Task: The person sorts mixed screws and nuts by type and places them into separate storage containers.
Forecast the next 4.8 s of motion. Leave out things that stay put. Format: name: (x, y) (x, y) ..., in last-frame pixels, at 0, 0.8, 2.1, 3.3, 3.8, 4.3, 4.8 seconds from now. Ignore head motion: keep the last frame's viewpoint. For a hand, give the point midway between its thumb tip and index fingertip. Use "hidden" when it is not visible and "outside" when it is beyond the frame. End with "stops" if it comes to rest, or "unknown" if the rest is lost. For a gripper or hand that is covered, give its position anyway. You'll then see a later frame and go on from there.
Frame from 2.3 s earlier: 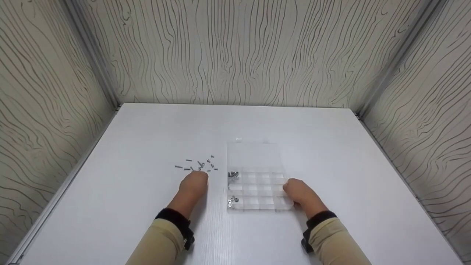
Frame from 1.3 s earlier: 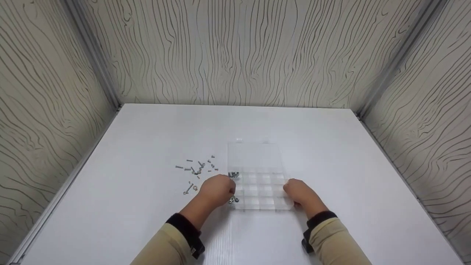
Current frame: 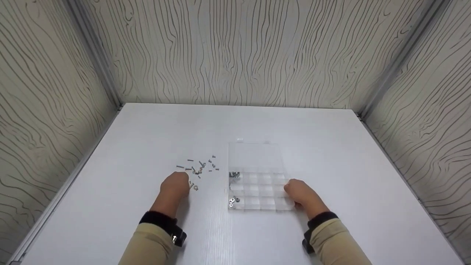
left hand: (191, 193) (200, 195) (232, 194) (198, 189) (204, 189) (230, 187) (237, 186)

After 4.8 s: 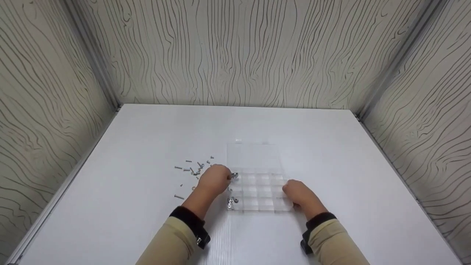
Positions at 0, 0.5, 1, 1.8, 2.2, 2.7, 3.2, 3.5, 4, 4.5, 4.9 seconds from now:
left hand: (235, 187) (210, 182) (200, 191) (202, 187) (201, 189) (223, 190) (235, 190) (234, 191) (209, 189) (185, 204) (184, 205)

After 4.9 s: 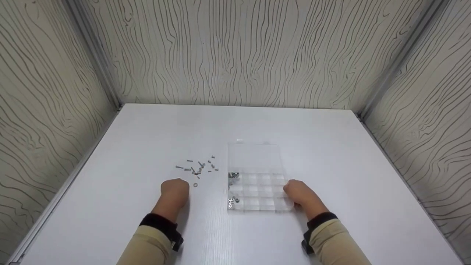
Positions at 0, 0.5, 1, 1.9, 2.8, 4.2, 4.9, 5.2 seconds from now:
long silver screw: hidden (206, 187) (229, 174) (229, 173) hidden hidden hidden hidden
large silver hex nut: (195, 185) hidden hidden hidden hidden hidden (233, 196) hidden
left hand: (185, 204) (208, 192) (232, 180) (231, 179) (201, 188) (215, 187) (238, 202) (235, 202)

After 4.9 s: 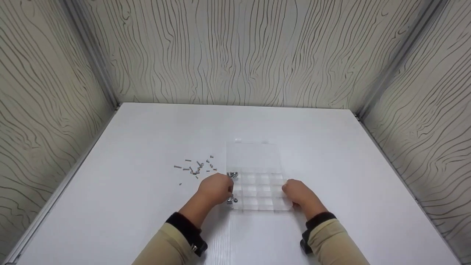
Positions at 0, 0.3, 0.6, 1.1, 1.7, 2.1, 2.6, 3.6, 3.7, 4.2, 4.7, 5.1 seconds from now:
left hand: (236, 202) (234, 202) (232, 195) (200, 178) (187, 183) (186, 181) (195, 182) (235, 190) (234, 189) (217, 178) (192, 171) (185, 175)

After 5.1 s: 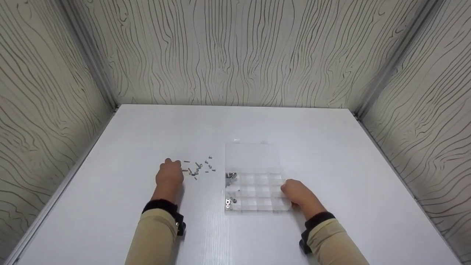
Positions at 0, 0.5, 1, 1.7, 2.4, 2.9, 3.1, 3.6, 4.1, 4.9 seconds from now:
medium silver screw: (185, 171) (185, 171) (185, 171) (185, 171) (185, 171) hidden hidden hidden hidden (229, 172)
left hand: (183, 176) (181, 181) (195, 181) (232, 180) (229, 178) (200, 172) (192, 174) (189, 177) (197, 176) (233, 178)

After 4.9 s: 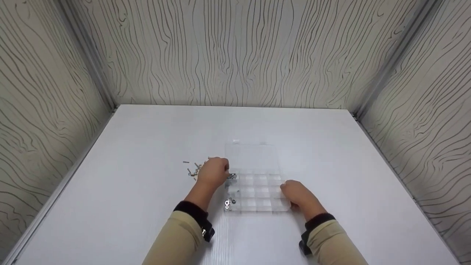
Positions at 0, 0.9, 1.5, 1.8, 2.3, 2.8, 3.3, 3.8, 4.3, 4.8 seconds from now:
short silver screw: (192, 175) hidden hidden hidden hidden (215, 171) (227, 175) hidden hidden hidden
left hand: (233, 178) (210, 172) (197, 181) (196, 180) (198, 178) (218, 180) (230, 183) (224, 179) (199, 173) (199, 181)

